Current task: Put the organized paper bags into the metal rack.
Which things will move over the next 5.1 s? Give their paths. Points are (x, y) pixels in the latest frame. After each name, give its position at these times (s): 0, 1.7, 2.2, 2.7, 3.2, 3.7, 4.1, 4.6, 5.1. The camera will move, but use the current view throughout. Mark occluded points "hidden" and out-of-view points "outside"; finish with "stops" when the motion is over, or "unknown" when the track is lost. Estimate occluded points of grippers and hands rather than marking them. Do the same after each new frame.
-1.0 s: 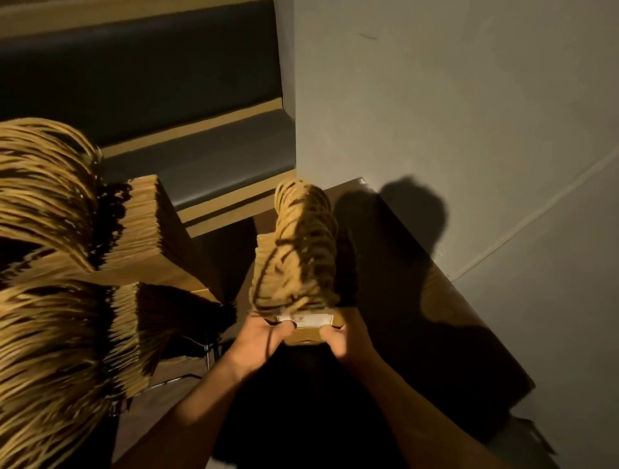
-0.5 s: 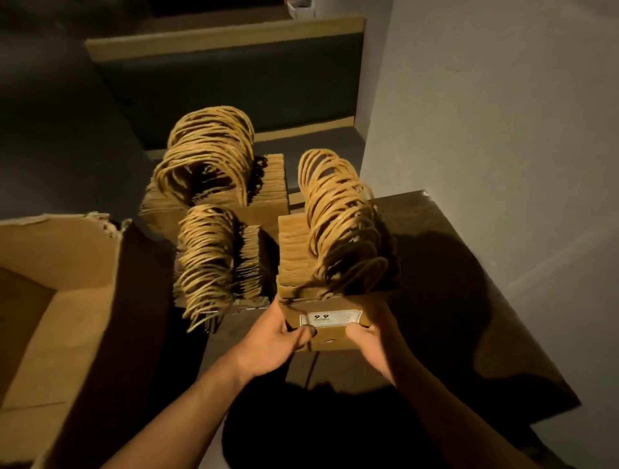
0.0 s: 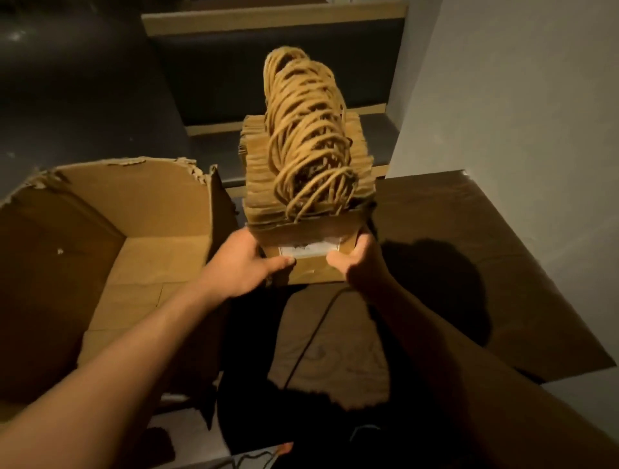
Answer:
bundle of small brown paper bags with twine handles: (308, 179) hidden hidden (291, 212) (290, 210) (289, 209) (289, 214) (289, 217) (303, 217)

